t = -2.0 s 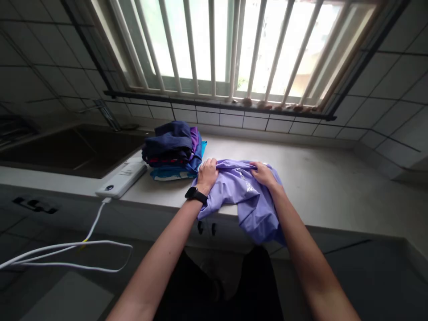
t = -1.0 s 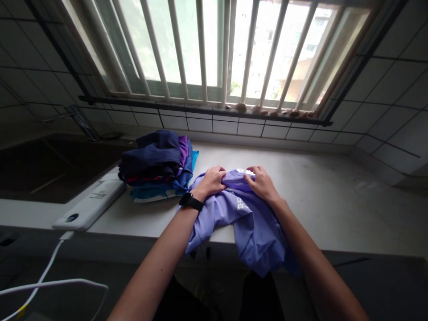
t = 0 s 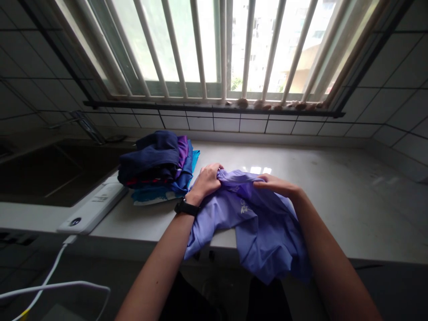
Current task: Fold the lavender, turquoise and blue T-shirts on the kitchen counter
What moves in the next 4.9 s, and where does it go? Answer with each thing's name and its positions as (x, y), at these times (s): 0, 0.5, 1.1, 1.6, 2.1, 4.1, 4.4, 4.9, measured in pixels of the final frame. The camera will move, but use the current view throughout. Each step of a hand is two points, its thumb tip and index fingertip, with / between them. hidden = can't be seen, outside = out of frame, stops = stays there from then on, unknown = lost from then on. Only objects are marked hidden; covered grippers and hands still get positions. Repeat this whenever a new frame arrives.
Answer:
lavender T-shirt: (249, 217) (249, 217) (250, 216) (248, 216) (254, 215) (267, 173) (244, 216) (242, 209)
left hand: (217, 178)/(224, 173) (224, 175)/(223, 183) (231, 186)/(234, 160) (231, 186)/(238, 168) (234, 188)/(233, 182) (204, 145)/(217, 117) (224, 185)/(230, 168) (225, 181)/(221, 174)
right hand: (250, 185)/(252, 191) (250, 196)/(241, 186) (243, 181)/(246, 179) (243, 194)/(236, 185) unknown

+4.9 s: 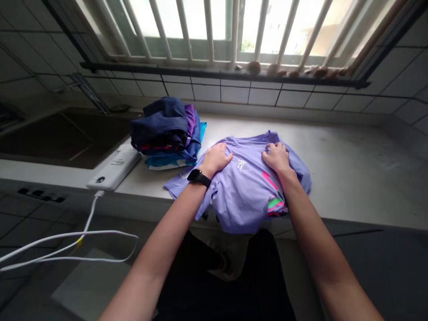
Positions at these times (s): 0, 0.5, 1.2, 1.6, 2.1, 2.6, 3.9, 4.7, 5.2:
lavender T-shirt: (246, 180) (246, 181) (256, 211) (246, 193) (249, 188) (247, 186) stops
left hand: (231, 153)/(227, 147) (220, 155)/(228, 150) (210, 188)/(200, 189) (200, 134)/(187, 124) (228, 157)/(232, 148) (203, 156)/(206, 160) (230, 159)/(229, 151) stops
right hand: (263, 151)/(267, 146) (275, 151)/(280, 142) (357, 181)/(364, 162) (308, 133)/(312, 132) (266, 153)/(268, 143) (257, 156)/(260, 148) unknown

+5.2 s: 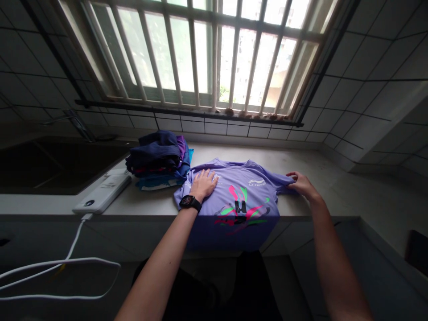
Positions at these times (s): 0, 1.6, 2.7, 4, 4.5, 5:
left hand: (216, 178)/(214, 172) (216, 178)/(214, 172) (216, 179)/(214, 173) (207, 178)/(203, 172) (199, 199)/(196, 195) (166, 173)/(165, 173)
right hand: (282, 183)/(283, 177) (289, 186)/(293, 183) (246, 192)/(245, 186) (240, 177)/(242, 170) stops

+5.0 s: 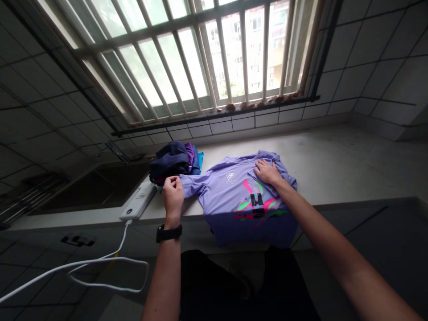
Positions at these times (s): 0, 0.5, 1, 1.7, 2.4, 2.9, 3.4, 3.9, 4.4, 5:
lavender T-shirt: (246, 194) (249, 195) (248, 195) (247, 195) (248, 194) (246, 193) (247, 191) (248, 193) (247, 194) (247, 208)
left hand: (179, 179)/(179, 179) (221, 191)/(214, 189) (218, 192)/(212, 182) (191, 187)/(182, 189) (220, 192)/(220, 185) (226, 177)/(227, 175) (224, 173)/(221, 173) (220, 168)/(221, 157) (217, 165)/(224, 160) (214, 209)/(222, 211)
right hand: (255, 169)/(254, 163) (255, 169)/(254, 164) (255, 169)/(254, 163) (255, 169)/(254, 163) (255, 169)/(254, 164) (267, 164)/(267, 159) (267, 155)/(272, 148) (272, 155)/(275, 149) (269, 155)/(263, 154) (281, 194)/(280, 194)

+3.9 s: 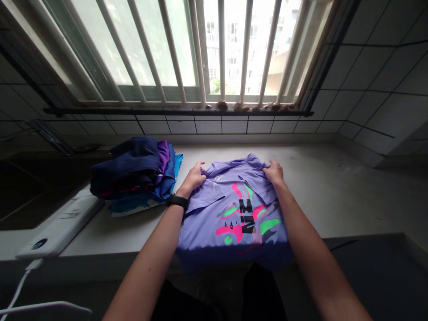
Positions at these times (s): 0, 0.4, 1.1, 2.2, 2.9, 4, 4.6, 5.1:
lavender T-shirt: (233, 210) (232, 214) (234, 240) (233, 210) (239, 218) (237, 208) (244, 203) (235, 213)
left hand: (203, 177)/(205, 164) (200, 174)/(209, 169) (190, 237)/(199, 241) (197, 171)/(205, 172) (186, 248)/(204, 242) (217, 192)/(215, 181) (217, 202)/(211, 186) (222, 281)/(229, 237)
right hand: (263, 168)/(266, 162) (261, 169)/(255, 166) (276, 224)/(274, 224) (248, 162)/(243, 161) (308, 225)/(293, 222) (259, 186)/(269, 176) (259, 198)/(256, 189) (285, 263)/(266, 224)

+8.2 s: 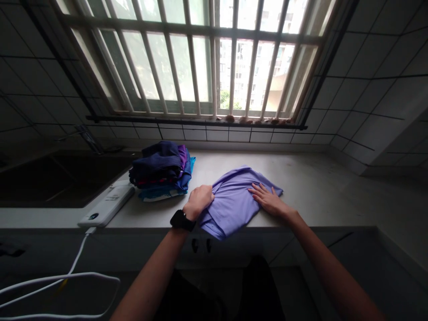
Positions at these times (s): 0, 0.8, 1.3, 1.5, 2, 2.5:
lavender T-shirt: (235, 201) (237, 204) (237, 192) (233, 193) (231, 211) (199, 171)
left hand: (211, 195)/(211, 196) (218, 224)/(226, 224) (226, 186)/(229, 176) (231, 198)/(230, 188) (226, 206)/(214, 190) (180, 166)/(177, 157)
right hand: (252, 195)/(245, 189) (264, 228)/(247, 225) (249, 183)/(246, 172) (241, 196)/(240, 186) (243, 198)/(249, 187) (204, 150)/(204, 140)

